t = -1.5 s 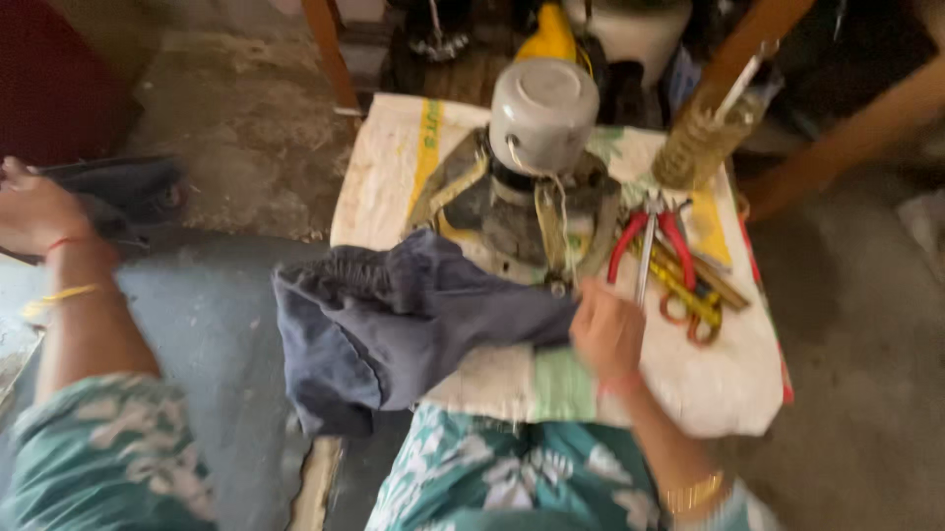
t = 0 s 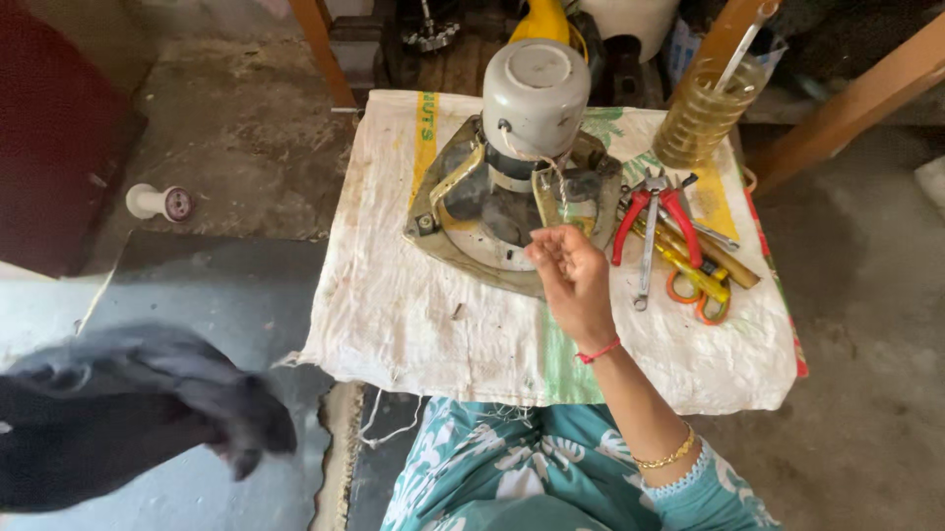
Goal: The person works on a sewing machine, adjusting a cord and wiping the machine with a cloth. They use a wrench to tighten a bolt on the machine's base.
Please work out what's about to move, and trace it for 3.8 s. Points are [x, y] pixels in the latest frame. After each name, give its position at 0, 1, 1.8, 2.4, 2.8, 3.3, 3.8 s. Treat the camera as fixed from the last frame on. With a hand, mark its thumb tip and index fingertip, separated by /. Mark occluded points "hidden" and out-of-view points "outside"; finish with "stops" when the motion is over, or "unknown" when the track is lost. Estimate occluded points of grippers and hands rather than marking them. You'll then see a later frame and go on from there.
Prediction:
large dark blue cloth: [133, 417] [184, 370] stops
small blue-grey rag: hidden [427, 213] [583, 207] [512, 171] [455, 240] [500, 191] [500, 191]
grey motor on metal frame: [524, 159] [524, 159] [524, 159] [524, 159] [524, 159] [524, 159] [566, 136]
left hand: [218, 193]/[182, 173] [417, 302]/[371, 252] [73, 391]/[86, 383] [33, 393]/[17, 397] [290, 269]/[261, 227] [525, 94]/[485, 41] [614, 109]/[612, 51]
right hand: [532, 251]/[531, 240] [451, 223]/[443, 202] [637, 172]/[627, 162] [536, 165]/[533, 150] [459, 280]/[471, 252] [643, 204]/[641, 202] [608, 207]/[614, 206]

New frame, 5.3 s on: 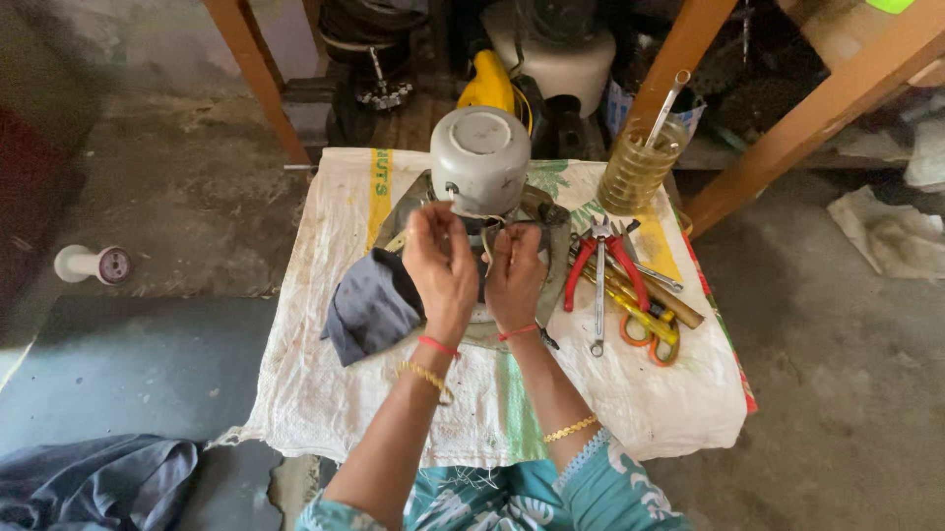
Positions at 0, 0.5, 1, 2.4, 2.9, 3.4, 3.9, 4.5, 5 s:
grey motor on metal frame: [477, 195] [477, 195] [477, 195] [470, 226] [471, 218] stops
twisted white motor cord: [481, 215] [481, 215] [481, 215] [481, 215] [481, 215] [481, 215] [497, 200] [519, 180] [518, 190]
left hand: [455, 217]/[448, 213] [483, 266]/[478, 234] [475, 262]/[476, 238] [518, 198]/[518, 97] [498, 197]/[513, 118] [496, 197]/[512, 115] [496, 194]/[510, 113] [504, 218]/[509, 113] [492, 196]/[508, 117]
right hand: [501, 231]/[506, 235] [498, 240]/[503, 241] [494, 245]/[499, 223] [478, 237]/[495, 228] [482, 236]/[494, 239] [492, 239]/[492, 250] [483, 243]/[505, 227] [546, 188]/[549, 188] [481, 245]/[496, 223]

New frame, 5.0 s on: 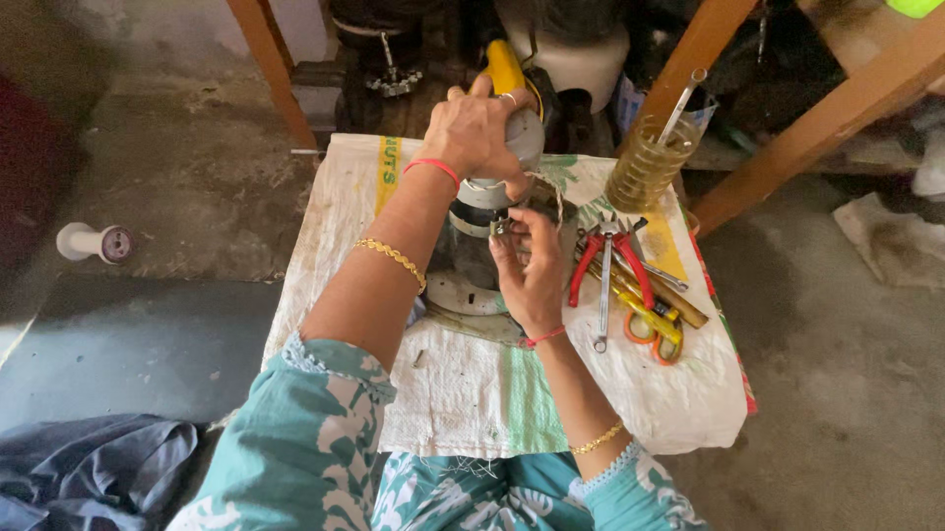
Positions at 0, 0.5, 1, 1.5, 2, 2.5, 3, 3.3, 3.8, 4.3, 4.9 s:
left hand: [510, 191]/[529, 109] [502, 193]/[522, 109] [501, 195]/[532, 113] [494, 196]/[528, 120] [512, 186]/[511, 96] [463, 238]/[479, 235] [431, 216]/[479, 205] [434, 215]/[479, 206] [434, 216]/[488, 208] [429, 218]/[492, 210] [482, 243]/[487, 225]
right hand: [496, 240]/[513, 218] [491, 240]/[497, 222] [506, 236]/[508, 223] [503, 237]/[505, 228] [506, 233]/[505, 226] [498, 244]/[500, 236] [501, 246]/[499, 236] [501, 247]/[502, 235] [503, 248]/[515, 237] [511, 249]/[515, 259] [507, 244]/[513, 266]

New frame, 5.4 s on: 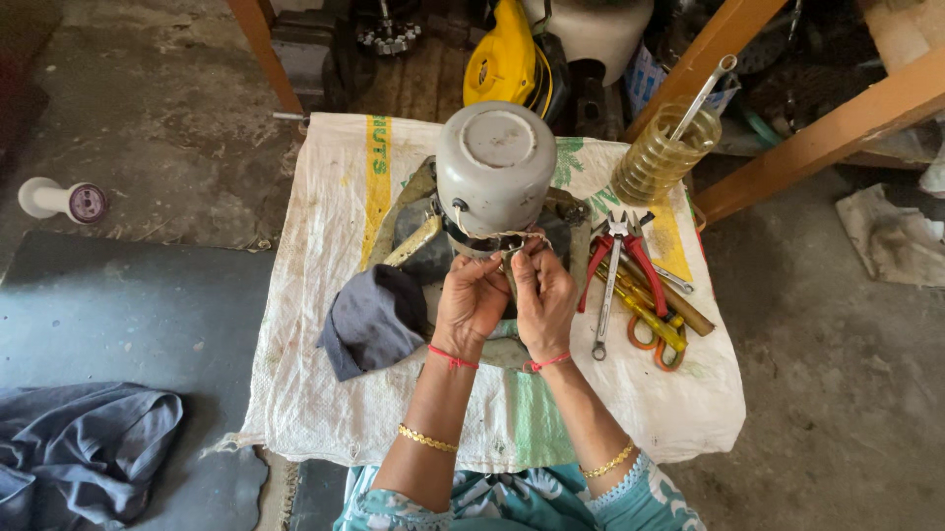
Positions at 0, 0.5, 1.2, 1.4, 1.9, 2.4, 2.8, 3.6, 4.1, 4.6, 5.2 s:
left hand: [494, 251]/[493, 229] [481, 256]/[490, 232] [499, 253]/[506, 232] [502, 251]/[505, 236] [506, 251]/[508, 231] [503, 249]/[506, 235] [501, 252]/[501, 234] [499, 250]/[502, 239] [489, 248]/[500, 230] [434, 231]/[499, 214] [468, 238]/[504, 228]
right hand: [518, 252]/[522, 273] [520, 251]/[528, 279] [524, 254]/[523, 276] [520, 253]/[523, 275] [528, 258]/[518, 263] [515, 264]/[531, 255] [519, 258]/[527, 261] [527, 254]/[532, 257] [518, 259]/[526, 259] [516, 256]/[527, 264] [505, 256]/[524, 274]

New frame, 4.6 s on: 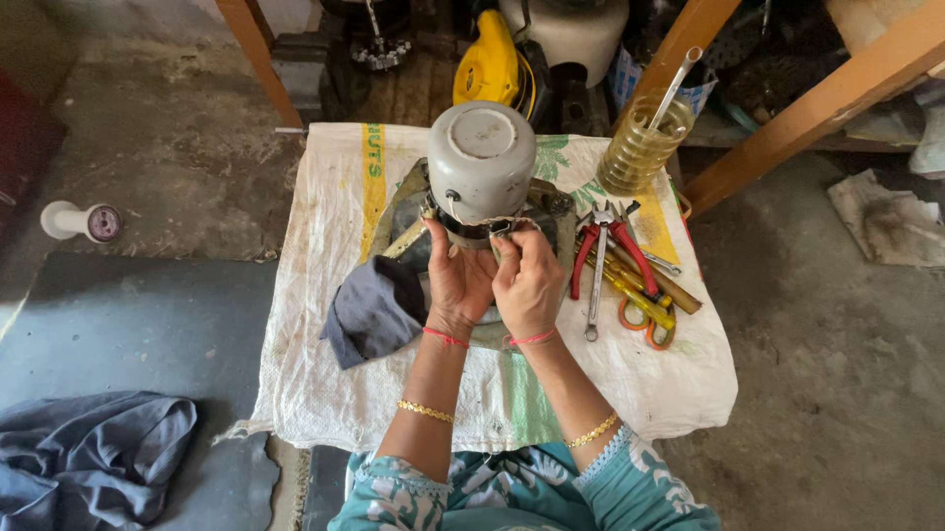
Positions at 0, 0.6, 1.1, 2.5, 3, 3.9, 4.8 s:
grey motor on metal frame: [477, 205] [480, 208] [481, 208] [490, 227] [484, 225] stops
left hand: [426, 221]/[485, 203] [459, 227]/[492, 216] [468, 232]/[495, 232] [547, 187]/[523, 122] [548, 181]/[521, 113] [543, 177]/[518, 115] [538, 173]/[509, 124]

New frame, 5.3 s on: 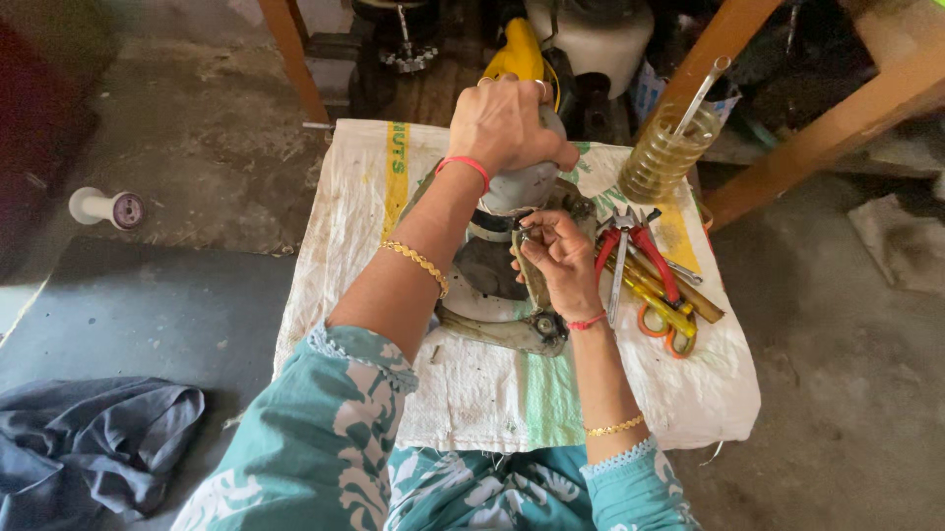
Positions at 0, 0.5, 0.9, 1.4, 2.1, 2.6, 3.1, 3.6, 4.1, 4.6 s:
left hand: [569, 165]/[539, 109] [569, 160]/[541, 105] [566, 162]/[541, 102] [509, 232]/[565, 116] [543, 196]/[543, 177] [482, 207]/[523, 187] [487, 214]/[531, 186] [486, 214]/[532, 183] [490, 212]/[534, 185] [494, 219]/[541, 188]
right hand: [521, 245]/[524, 225] [522, 240]/[524, 225] [526, 237]/[529, 234] [526, 238]/[526, 239] [531, 233]/[529, 236] [537, 229]/[530, 249] [534, 228]/[532, 247] stops

